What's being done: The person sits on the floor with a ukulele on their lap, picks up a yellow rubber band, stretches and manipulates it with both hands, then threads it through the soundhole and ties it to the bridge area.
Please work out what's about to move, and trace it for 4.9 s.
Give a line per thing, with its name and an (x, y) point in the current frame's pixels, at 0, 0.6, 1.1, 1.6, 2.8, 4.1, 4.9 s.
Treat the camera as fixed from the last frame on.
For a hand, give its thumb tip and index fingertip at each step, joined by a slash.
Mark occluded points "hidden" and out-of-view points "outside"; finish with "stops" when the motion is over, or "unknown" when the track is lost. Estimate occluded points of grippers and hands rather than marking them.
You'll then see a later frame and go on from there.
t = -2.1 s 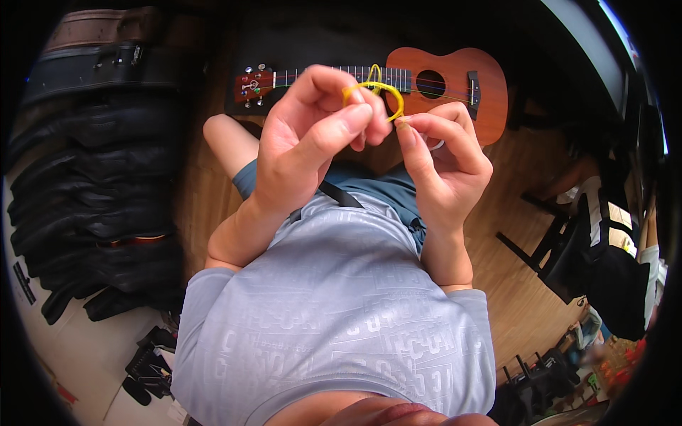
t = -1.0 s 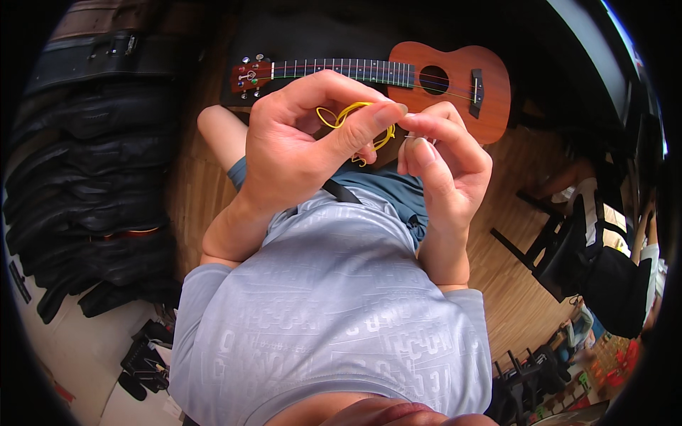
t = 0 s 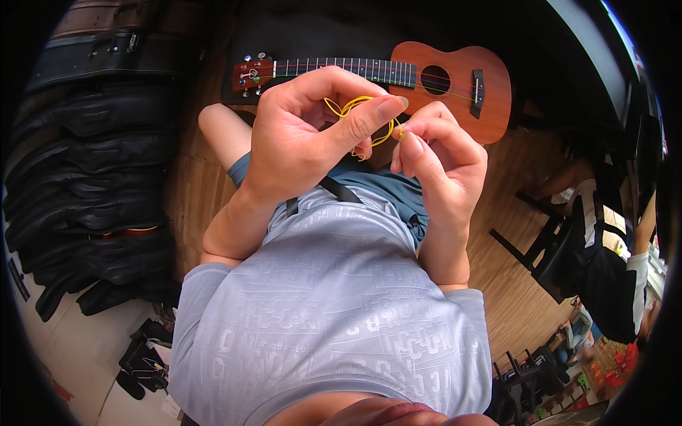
yellow coiled string: (368, 121) (357, 107) (360, 109) (369, 116) (377, 121) (381, 124) (380, 145)
small white coiled string: hidden (422, 130) (397, 124) (394, 148) (403, 155) (402, 153) (414, 158)
left hand: (387, 107)/(390, 102) (376, 89)/(378, 87) (380, 91)/(383, 89) (389, 98)/(390, 96) (398, 109)/(403, 102) (399, 112)/(403, 105) (403, 142)/(403, 121)
right hand: (403, 141)/(397, 127) (421, 133)/(422, 100) (404, 135)/(401, 105) (402, 140)/(396, 124) (412, 149)/(409, 135) (400, 155)/(407, 129) (413, 153)/(418, 135)

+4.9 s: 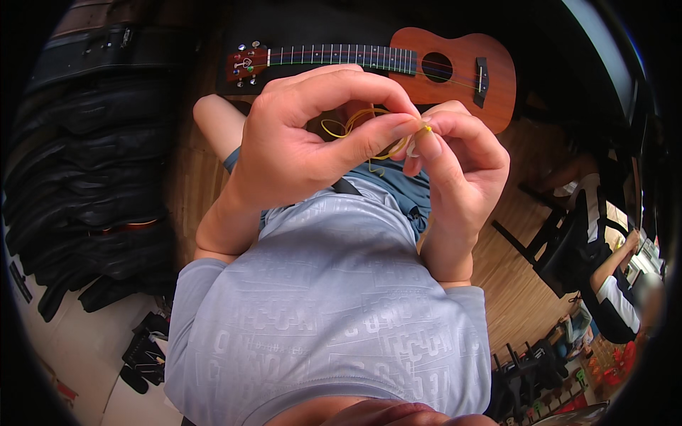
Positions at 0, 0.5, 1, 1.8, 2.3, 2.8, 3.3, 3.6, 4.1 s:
yellow coiled string: (376, 134) (380, 139) (439, 132) (390, 133) (384, 125) (380, 124) (387, 125) (394, 128) (393, 127)
small white coiled string: (415, 148) (424, 154) (428, 149) (428, 144) stops
left hand: (401, 130)/(402, 107) (410, 132)/(410, 109) (399, 129)/(406, 114) (415, 114)/(415, 103) (413, 118)/(409, 98) (417, 120)/(412, 99) (417, 122)/(413, 99) (414, 119)/(413, 102) (414, 117)/(415, 102)
right hand: (413, 143)/(418, 123) (422, 149)/(431, 125) (423, 148)/(433, 124) (431, 140)/(438, 116) (429, 135)/(436, 112) (427, 138)/(434, 114) (428, 140)/(435, 116) (432, 140)/(436, 115) (434, 139)/(437, 113)

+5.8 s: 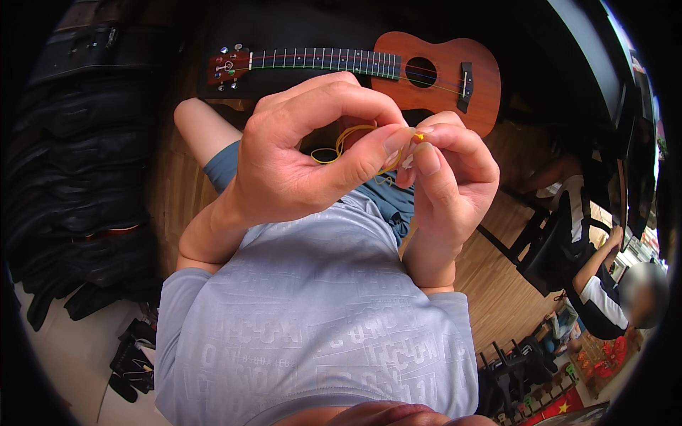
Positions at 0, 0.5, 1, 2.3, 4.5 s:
small white coiled string: (409, 160) (411, 161) (412, 159) (428, 141) hidden
right hand: (411, 158)/(419, 134) (407, 161)/(418, 135) (408, 157)/(419, 131) (395, 157)/(421, 118) unknown

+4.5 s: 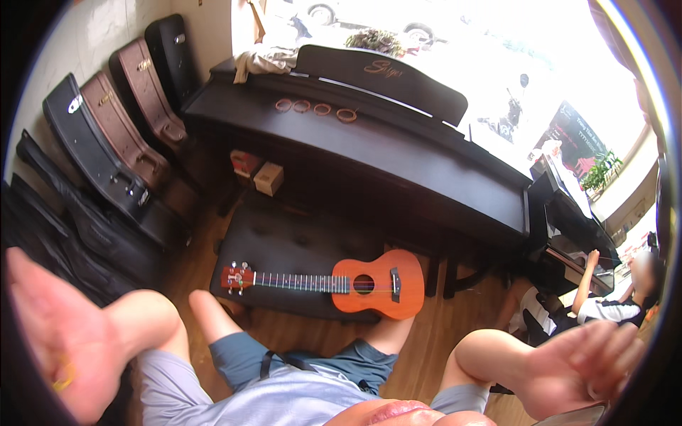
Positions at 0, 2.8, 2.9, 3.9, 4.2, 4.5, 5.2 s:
yellow coiled string: hidden (220, 265) (227, 281) (317, 346) (307, 353) (308, 345) (305, 316)
small white coiled string: (595, 390) hidden hidden (346, 334) (333, 341) (330, 332) (409, 149)

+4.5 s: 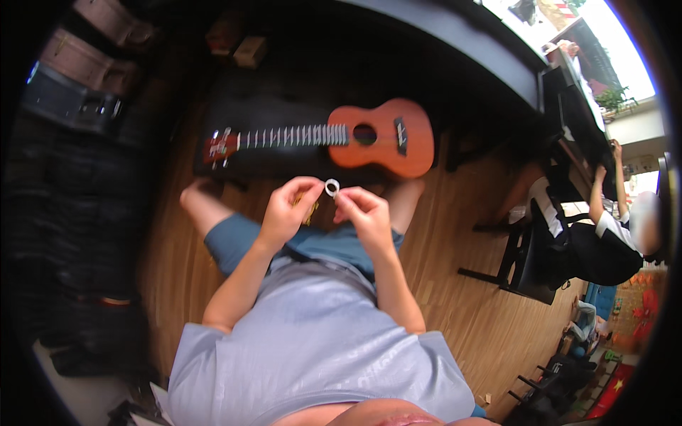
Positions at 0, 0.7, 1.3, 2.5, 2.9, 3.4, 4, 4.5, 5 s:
yellow coiled string: (306, 206) (301, 173) (317, 144) (334, 125) (333, 132) (324, 133) (335, 139) (323, 132) (330, 137)
small white coiled string: (331, 187) outside outside hidden hidden hidden hidden hidden hidden
left hand: (317, 190)/(320, 189) (303, 163)/(306, 160) (308, 141)/(312, 135) (308, 120)/(316, 115) (321, 130)/(324, 122) (314, 128)/(318, 128) (327, 136)/(331, 134) (315, 127)/(318, 125) (322, 134)/(326, 131)
right hand: (340, 201)/(335, 196) (419, 2)/(420, 3) outside (351, 128)/(335, 122) (349, 133)/(332, 131) (341, 146)/(334, 141) (340, 138)/(348, 125) (331, 152)/(332, 139) (334, 142)/(333, 133)

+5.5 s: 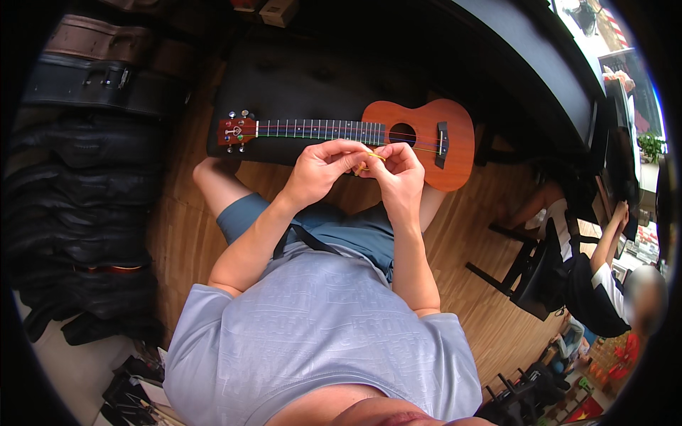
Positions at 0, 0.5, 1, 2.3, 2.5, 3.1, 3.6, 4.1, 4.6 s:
yellow coiled string: (369, 159) (356, 137) (365, 145) (358, 163) (358, 162) (365, 156) (375, 163) (363, 165) (369, 156)
left hand: (359, 155)/(367, 150) (344, 133)/(348, 127) (353, 146)/(358, 138) (352, 146)/(357, 139) (331, 136)/(335, 118) (344, 148)/(344, 152) (360, 176)/(365, 176) (340, 137)/(343, 134) (359, 160)/(359, 156)
right hand: (371, 153)/(380, 150) (358, 178)/(356, 173) (367, 160)/(368, 151) (366, 163)/(365, 156) (366, 162)/(363, 157) (378, 156)/(374, 152) (383, 153)/(377, 150) (374, 157)/(366, 157) (382, 155)/(379, 144)

